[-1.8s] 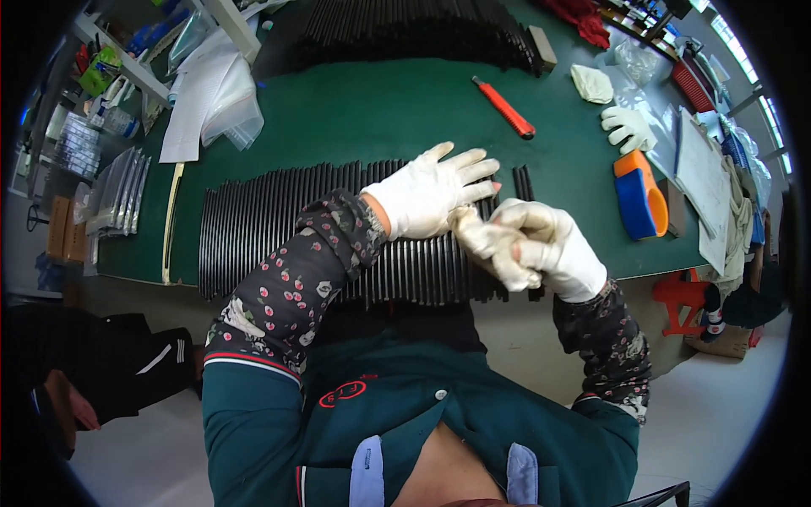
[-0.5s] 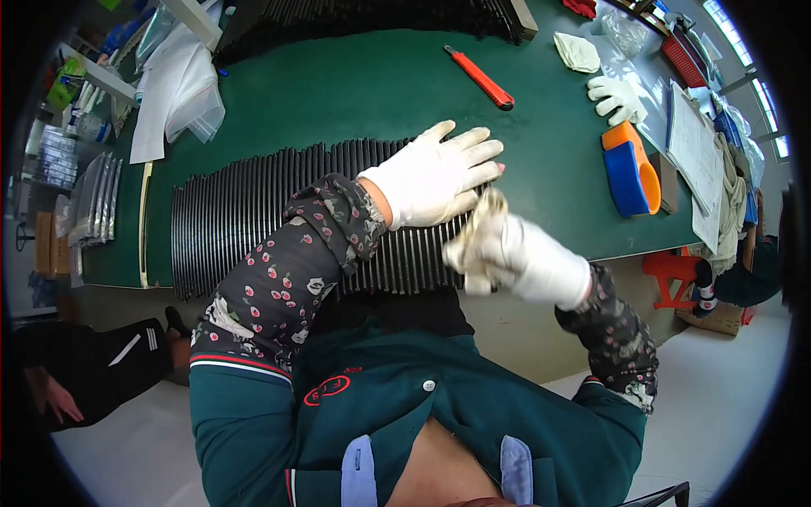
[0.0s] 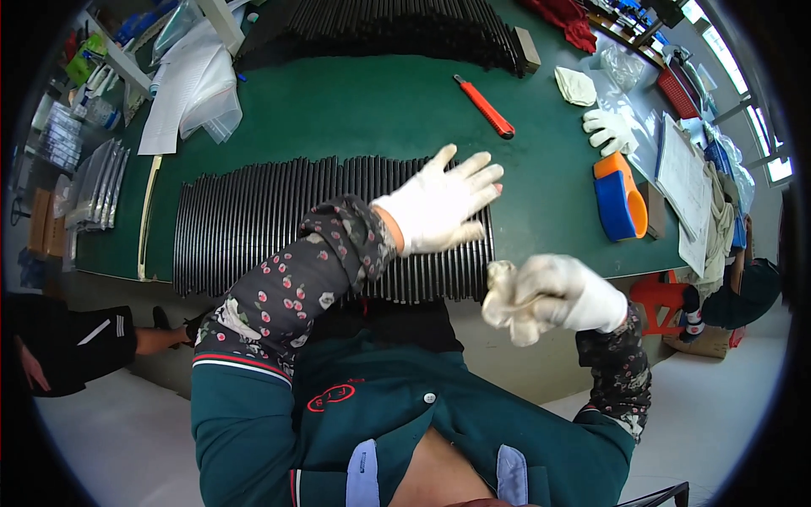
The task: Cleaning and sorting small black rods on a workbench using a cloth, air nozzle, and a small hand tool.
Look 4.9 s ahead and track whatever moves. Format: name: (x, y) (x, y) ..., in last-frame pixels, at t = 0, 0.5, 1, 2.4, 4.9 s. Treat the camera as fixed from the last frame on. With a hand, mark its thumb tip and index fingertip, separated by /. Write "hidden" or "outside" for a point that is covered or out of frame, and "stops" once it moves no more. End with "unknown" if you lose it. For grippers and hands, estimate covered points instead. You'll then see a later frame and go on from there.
crumpled off-white cloth: (512, 304) (519, 201) (406, 217) (333, 250) (554, 199)
row of thin black rods: (336, 228) (332, 228) (321, 228) (299, 229) (335, 230)
left hand: (482, 240)/(501, 195) (490, 314)/(510, 275) (477, 337)/(508, 292) (487, 336)/(508, 300) (409, 329)/(411, 261)
right hand: (531, 308)/(523, 295) (526, 221)/(516, 207) (419, 188)/(413, 180) (337, 196)/(327, 190) (479, 316)/(474, 254)

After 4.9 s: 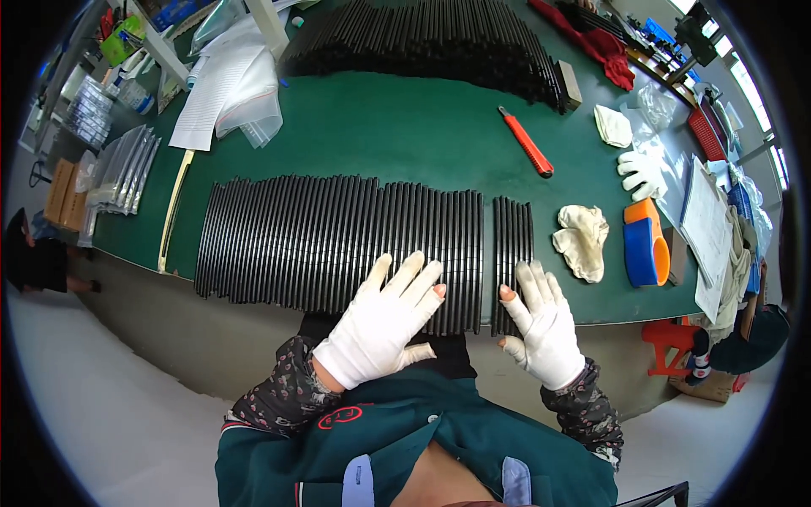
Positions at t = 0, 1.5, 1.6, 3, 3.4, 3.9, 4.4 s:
row of thin black rods: (365, 251) (355, 249) (357, 251) (385, 250) (385, 250) (381, 249) (368, 246)
left hand: (428, 355)/(439, 289) (463, 380)/(505, 341) (465, 382)/(506, 343) unknown
right hand: (497, 347)/(500, 288) (424, 289)/(391, 233) (422, 322)/(378, 269) (520, 307)/(524, 292) (513, 307)/(517, 290) (502, 309)/(506, 293) (491, 308)/(489, 289)

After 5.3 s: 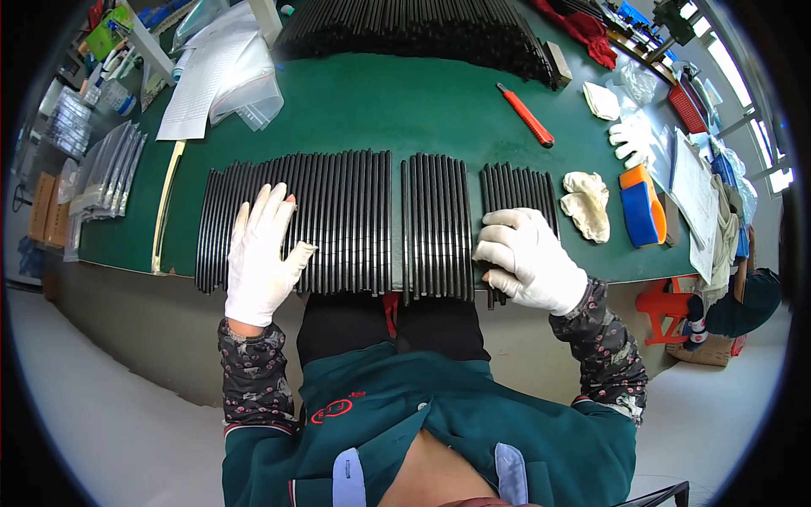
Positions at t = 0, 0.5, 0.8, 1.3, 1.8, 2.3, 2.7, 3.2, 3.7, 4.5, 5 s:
row of thin black rods: (374, 223) (369, 223) (368, 223) (362, 223) (353, 224) (347, 224) (345, 224) (344, 223) (333, 226) (319, 226) (313, 228)
left hand: (307, 244)/(287, 197) (316, 245)/(292, 198) (312, 246)/(294, 197) (317, 248)/(295, 200) (323, 248)/(299, 199) (328, 251)/(304, 199) (333, 249)/(305, 200) (238, 230)/(203, 189) (229, 234)/(213, 203) stops
right hand: (486, 278)/(479, 258) (477, 280)/(463, 255) (470, 281)/(455, 254) (457, 277)/(438, 249) (431, 276)/(410, 244) (416, 278)/(391, 242) (405, 277)/(382, 239) (397, 272)/(371, 237) (380, 265)/(351, 232) (352, 266)/(326, 232) (348, 272)/(315, 236)

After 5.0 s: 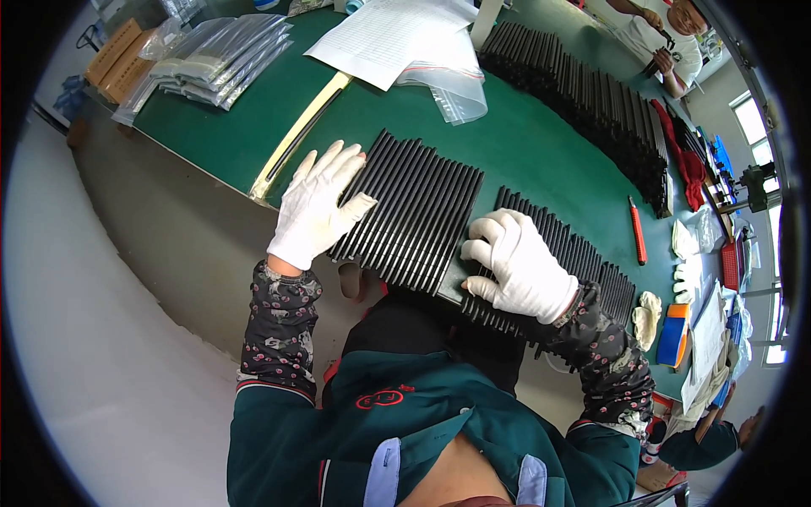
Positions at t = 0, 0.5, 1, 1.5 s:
right hand: (470, 293)/(462, 249) (458, 278)/(452, 236) (451, 266)/(439, 231) (434, 253)/(420, 222)

